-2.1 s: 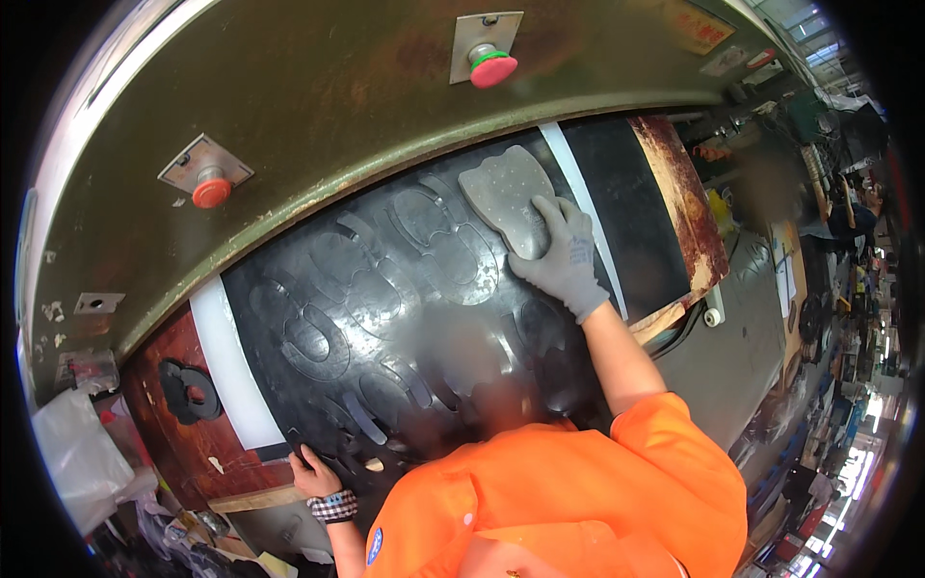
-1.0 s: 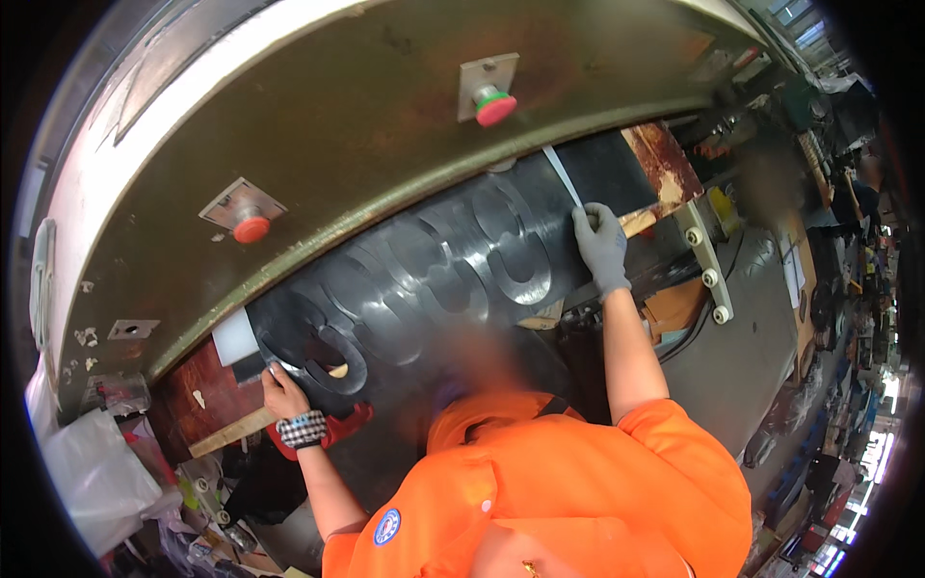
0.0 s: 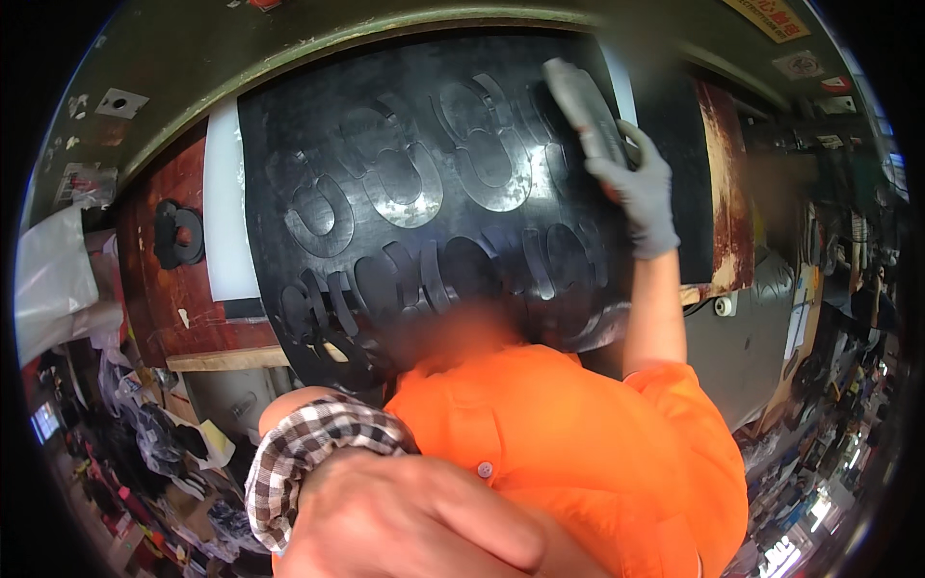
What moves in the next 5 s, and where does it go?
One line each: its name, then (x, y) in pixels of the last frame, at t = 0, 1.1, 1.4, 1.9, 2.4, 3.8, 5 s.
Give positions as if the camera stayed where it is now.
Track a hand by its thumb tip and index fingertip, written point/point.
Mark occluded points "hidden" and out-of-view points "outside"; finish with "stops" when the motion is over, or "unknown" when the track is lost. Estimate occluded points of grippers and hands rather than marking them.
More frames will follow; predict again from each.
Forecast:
grey metal cutting die: (584, 116) (690, 248) stops
large black rubber sheet: (434, 195) (571, 304) (569, 315) (550, 374) (541, 432) (386, 374) (415, 371)
bunch of black U-shaped rubber cutouts: hidden (567, 328) (533, 247) (293, 291) (495, 349) (128, 351) (120, 318)
right hand: (590, 166)/(621, 124) (579, 353)/(561, 333) (585, 350)/(550, 341) (562, 367)/(530, 353) (527, 377)/(494, 347) (469, 379)/(446, 369) (594, 367)/(587, 367)

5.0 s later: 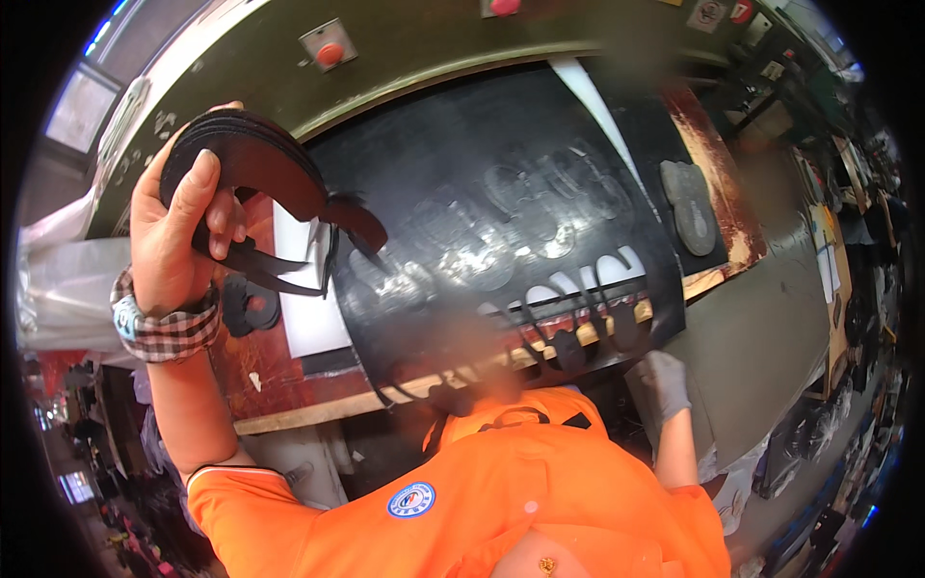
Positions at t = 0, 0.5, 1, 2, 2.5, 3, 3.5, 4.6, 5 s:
large black rubber sheet: (491, 231) (554, 193) (534, 195) (512, 210) (496, 213) (478, 218) stops
bunch of black U-shaped rubber cutouts: (260, 181) (456, 76) (603, 235) (608, 231) (593, 240) (483, 58) (548, 273) (479, 284) (474, 280)
left hand: (199, 149)/(230, 125) (415, 38)/(436, 32) (610, 293)/(623, 268) (627, 295)/(638, 260) (584, 226)/(582, 226) (434, 28)/(444, 45) (557, 319)/(557, 277) (491, 325)/(495, 291) (470, 298)/(463, 276)
right hand: (651, 353)/(644, 358) (651, 263)/(669, 250) (642, 320)/(651, 322) (645, 280)/(629, 284) (655, 284)/(658, 274) (594, 305)/(607, 274) (606, 265)/(588, 295) (528, 276)/(518, 313) (510, 307)/(516, 321)

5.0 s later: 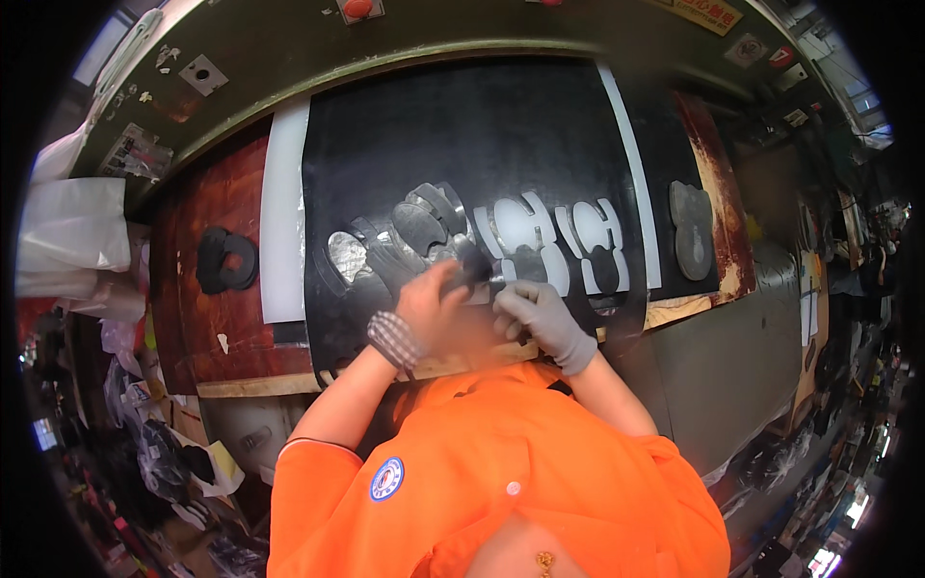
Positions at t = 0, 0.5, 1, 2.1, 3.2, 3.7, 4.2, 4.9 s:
bunch of black U-shaped rubber cutouts: (465, 267) (346, 181) (251, 178) (182, 199) (222, 529) (238, 536) (260, 539) (246, 509)
left hand: (459, 285)/(456, 261) (311, 137)/(316, 150) (271, 192)/(250, 165) (131, 193)/(148, 203) (134, 504)/(144, 516) (165, 534)/(157, 526) (196, 549)/(180, 565) (187, 526)/(167, 524)
right hand: (500, 301)/(503, 316) (455, 333)/(479, 313) (435, 329)/(464, 337) (384, 341)/(391, 317) (315, 453)/(249, 408) (297, 441)/(270, 435) (357, 481)/(307, 457) (303, 404)/(259, 381)

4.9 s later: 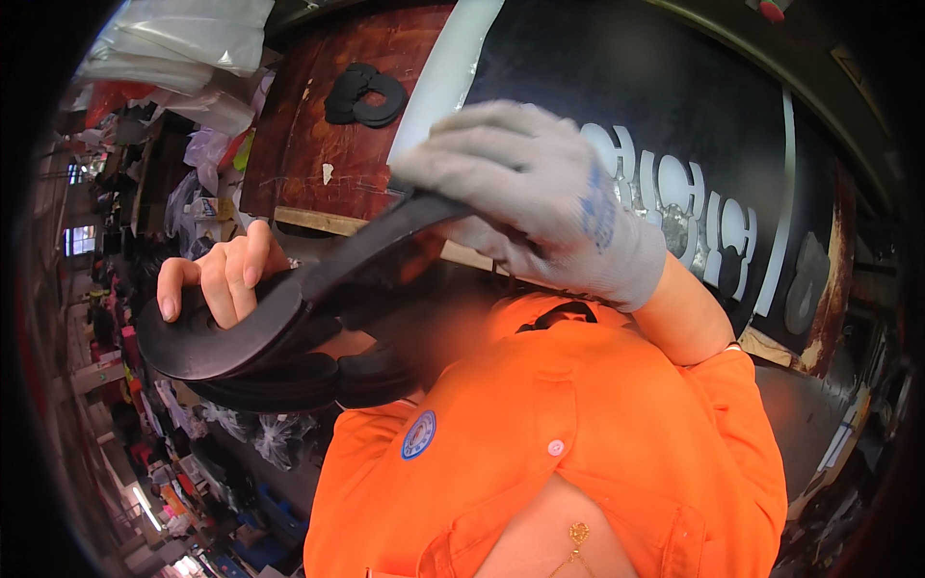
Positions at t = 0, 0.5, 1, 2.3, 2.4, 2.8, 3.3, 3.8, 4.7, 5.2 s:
grey metal cutting die: (807, 285) (807, 285) (807, 285) (807, 285) (807, 285) (807, 285) (807, 285) (807, 285) (643, 118) (549, 89)
large black rubber sheet: (643, 144) (643, 144) (643, 144) (643, 144) (643, 144) (643, 144) (643, 144) (630, 152) (626, 123) (608, 96)
bunch of black U-shaped rubber cutouts: (296, 318) (302, 242) (306, 156) (302, 143) (307, 139) (270, 79) (359, 83) stops
left hand: (197, 325)/(173, 314) (215, 288)/(213, 223) (238, 183)/(243, 170) (258, 191)/(256, 155) (255, 180)/(256, 146) (262, 85)/(247, 77) (388, 127)/(397, 92) (507, 98)/(499, 65) (506, 165)/(489, 125) (502, 137)/(496, 97)
right hand: (442, 223)/(409, 169) (487, 204)/(476, 184) (391, 220)/(387, 152) (472, 172)/(478, 126) (499, 166)/(505, 128) (671, 202)/(670, 194) (714, 251)/(715, 247) (779, 316)/(799, 324) (639, 168)/(673, 126) (550, 112)/(575, 71)

